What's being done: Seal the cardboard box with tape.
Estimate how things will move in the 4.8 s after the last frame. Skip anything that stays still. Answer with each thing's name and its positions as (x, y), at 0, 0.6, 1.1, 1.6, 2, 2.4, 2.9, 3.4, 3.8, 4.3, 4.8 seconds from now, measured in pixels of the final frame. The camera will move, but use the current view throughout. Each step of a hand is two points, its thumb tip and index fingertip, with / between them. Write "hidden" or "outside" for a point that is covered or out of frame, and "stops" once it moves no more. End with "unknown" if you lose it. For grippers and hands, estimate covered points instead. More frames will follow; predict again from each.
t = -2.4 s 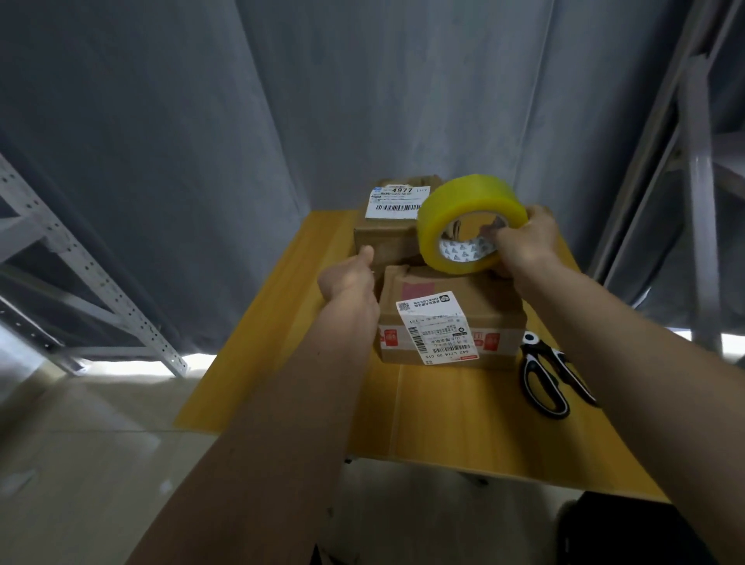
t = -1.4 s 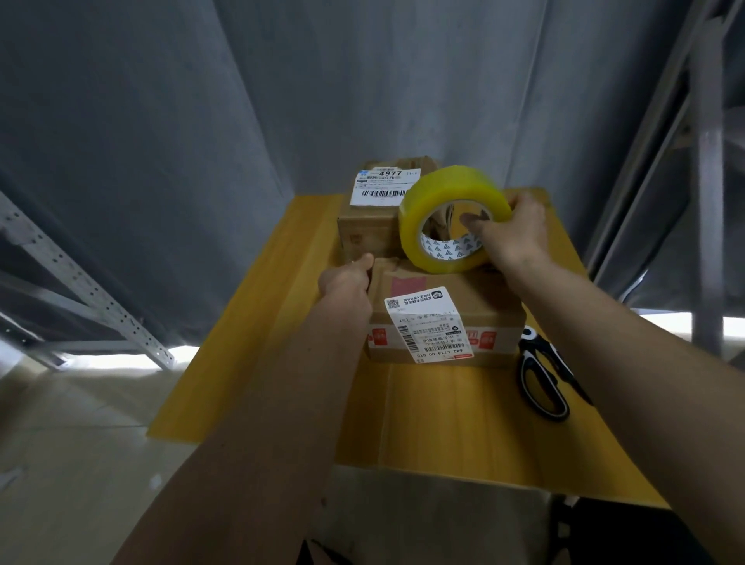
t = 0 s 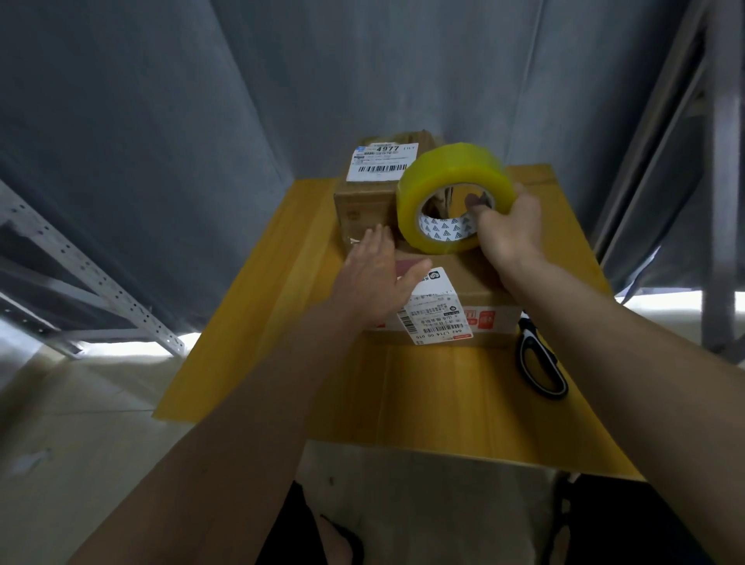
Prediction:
yellowish roll of packing tape: (455, 198) (444, 198) (450, 194) (452, 189) (495, 179) (492, 171) (521, 160) (509, 158) (496, 162) (534, 156) (535, 156)
cardboard box with red-and-white tape and shipping label: (443, 297) (444, 299) (457, 291) (456, 287) (492, 284) (493, 269) (500, 254) (473, 254) (470, 255) stops
left hand: (426, 259)/(393, 225) (452, 313)/(415, 236) (465, 308)/(423, 237) (458, 305)/(430, 245) (500, 299)/(467, 234) (503, 283)/(456, 241) (514, 269)/(452, 199) (489, 267)/(425, 202) (516, 263)/(447, 202) (506, 258)/(452, 193) (510, 258)/(466, 191)
right hand: (468, 196)/(475, 193) (456, 200)/(475, 198) (446, 204)/(453, 204) (448, 209)/(444, 224) (502, 190)/(504, 202) (496, 184)/(502, 189) (530, 166)/(535, 172) (518, 147)/(522, 167) (507, 166)/(509, 178) (546, 149)/(548, 164) (536, 153)/(528, 176)

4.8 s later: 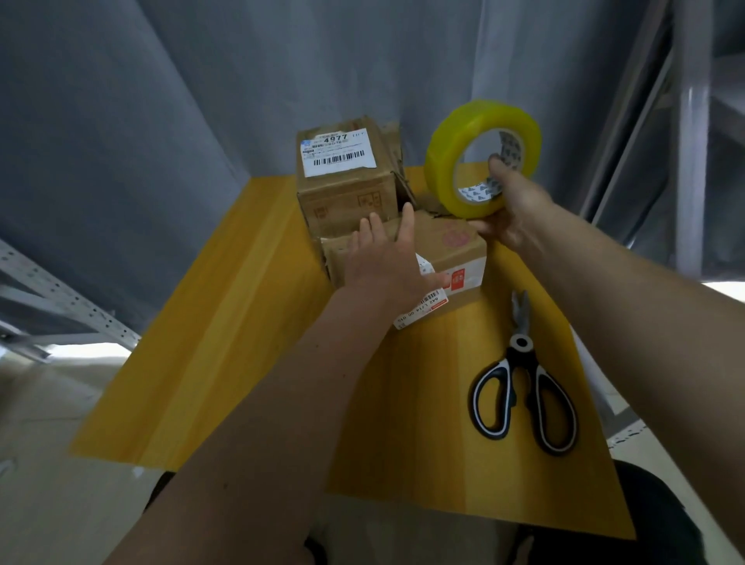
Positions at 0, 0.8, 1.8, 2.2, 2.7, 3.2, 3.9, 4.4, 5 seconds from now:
yellowish roll of packing tape: (483, 158) (493, 162) (484, 156) (496, 152) (502, 158) (513, 168) (515, 180) (516, 185) (513, 190)
left hand: (451, 274)/(405, 200) (456, 272)/(408, 205) (467, 250)/(422, 187) (475, 252)/(440, 186) (483, 257)/(436, 183) (479, 264)/(452, 190) (483, 256)/(445, 196) (478, 261)/(459, 193) (479, 288)/(424, 186)
right hand: (483, 156)/(477, 181) (499, 161)/(506, 182) (471, 162)/(465, 180) (493, 160)/(501, 174) (504, 166)/(502, 187) (509, 179)/(504, 193) (505, 189)/(499, 202) (500, 197)/(499, 210) (486, 212)/(484, 215)

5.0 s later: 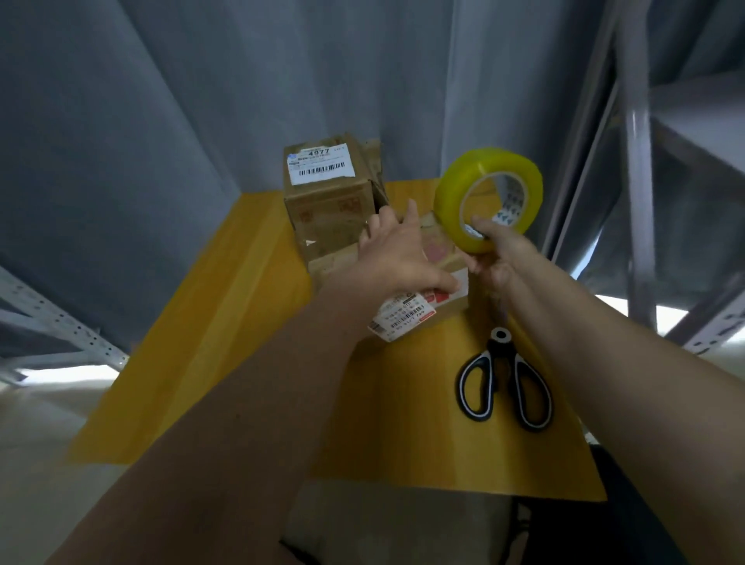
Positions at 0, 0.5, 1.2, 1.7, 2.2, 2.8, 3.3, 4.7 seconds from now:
yellowish roll of packing tape: (488, 199) (374, 132) (391, 145) (449, 171) (450, 209) (417, 212) (327, 222) (393, 210)
cardboard box with red-and-white tape and shipping label: (391, 280) (390, 290) (366, 292) (357, 290) (359, 288) (337, 298) (367, 312) (347, 311)
left hand: (461, 286)/(409, 196) (427, 262)/(367, 210) (364, 285)/(314, 215) (350, 290)/(307, 217) (349, 298)/(321, 221) (382, 279)/(354, 188) (363, 323)/(340, 269) (365, 327)/(321, 221)
right hand: (464, 219)/(463, 222) (379, 148)/(387, 138) (397, 139)/(406, 137) (447, 166)/(460, 160) (447, 212)/(461, 202) (390, 239)/(390, 243) (336, 226)/(341, 209) (389, 222)/(401, 228)

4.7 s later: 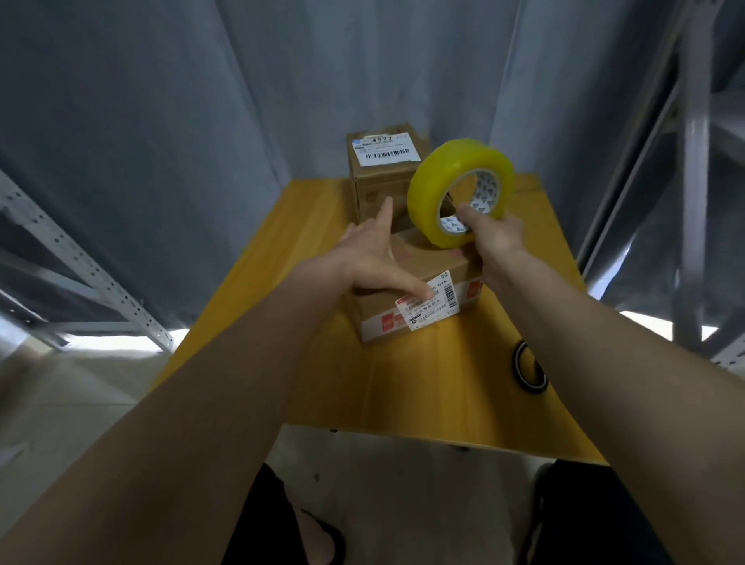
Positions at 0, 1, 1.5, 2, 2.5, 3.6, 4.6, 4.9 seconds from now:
yellowish roll of packing tape: (461, 192) (494, 190) (508, 219) (507, 237) (504, 241) (449, 127) (481, 196) (477, 199)
cardboard box with red-and-white tape and shipping label: (413, 283) (417, 280) (416, 281) (418, 281) (409, 281) (428, 260) (408, 265) (407, 271)
left hand: (434, 296)/(391, 199) (438, 294)/(403, 196) (429, 294)/(396, 207) (443, 292)/(414, 217) (485, 282)/(444, 216) (465, 216)/(408, 161) (417, 241)/(366, 189) (478, 217)/(420, 154)
right hand: (457, 203)/(467, 210) (496, 183)/(507, 184) (513, 205)/(531, 209) (511, 230)/(532, 232) (503, 234)/(528, 240) (461, 127)/(457, 144) (489, 185)/(498, 189) (482, 197)/(493, 195)

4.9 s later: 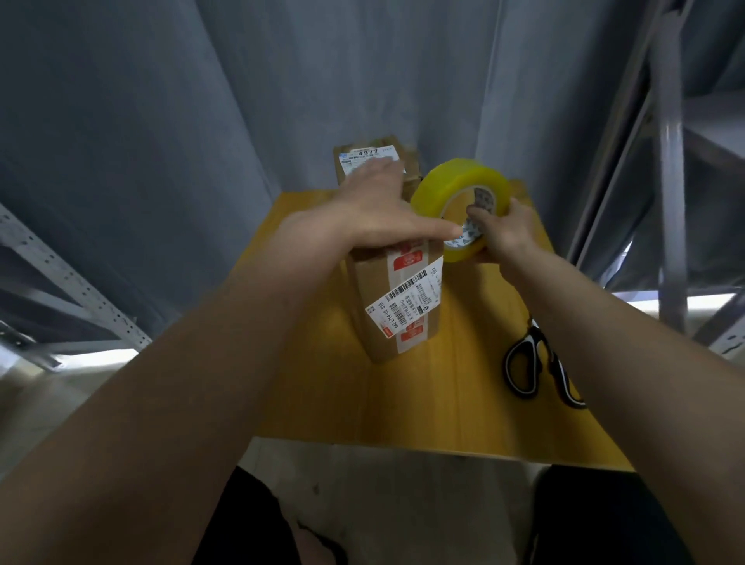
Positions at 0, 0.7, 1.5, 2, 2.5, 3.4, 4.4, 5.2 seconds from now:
yellowish roll of packing tape: (461, 209) (457, 216) (456, 222) (460, 227) (457, 220) (420, 202) (377, 229) (374, 224)
cardboard box with red-and-white tape and shipping label: (395, 282) (410, 285) (407, 296) (408, 297) (415, 299) (397, 310) (409, 328) (409, 328)
black-and-white scissors: (539, 352) (539, 352) (539, 352) (539, 352) (552, 351) (509, 331) (449, 261) (475, 298)
left hand: (460, 228)/(403, 168) (454, 209)/(432, 205) (454, 210)/(430, 196) (460, 219)/(426, 222) (459, 207)/(431, 202) (420, 194)/(399, 177) (388, 260)/(367, 251) (381, 242)/(369, 216)
right hand: (466, 206)/(477, 204) (462, 231)/(476, 218) (463, 231)/(474, 210) (463, 235)/(476, 218) (512, 297)/(532, 301) (521, 332)/(526, 306) (451, 276)/(461, 251) (442, 297)/(460, 276)

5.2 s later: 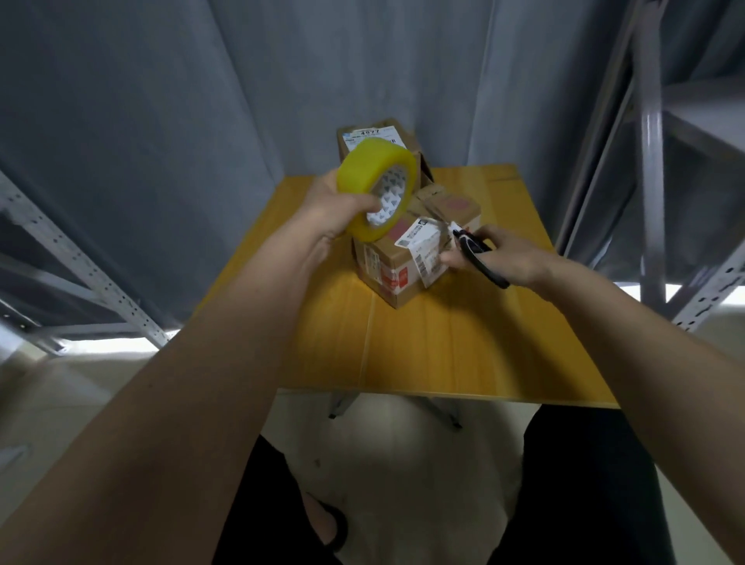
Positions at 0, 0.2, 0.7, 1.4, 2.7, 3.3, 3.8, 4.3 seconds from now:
yellowish roll of packing tape: (377, 189) (366, 179) (362, 186) (355, 188) (326, 193) (321, 201) (321, 194) (301, 204)
black-and-white scissors: (468, 242) (467, 250) (447, 251) (422, 247) (428, 240) (419, 236) (400, 231) (430, 208)
left hand: (383, 205)/(372, 182) (379, 197)/(364, 174) (371, 204)/(358, 183) (361, 224)/(350, 184) (338, 223)/(318, 195) (336, 226)/(320, 204) (329, 229)/(312, 207) (311, 225)/(304, 209)
right hand: (438, 254)/(455, 240) (444, 275)/(455, 234) (426, 287)/(436, 232) (418, 248)/(437, 237) (428, 253)/(445, 220) (434, 245)/(444, 220) (420, 220)/(422, 214) (408, 215)/(433, 218)

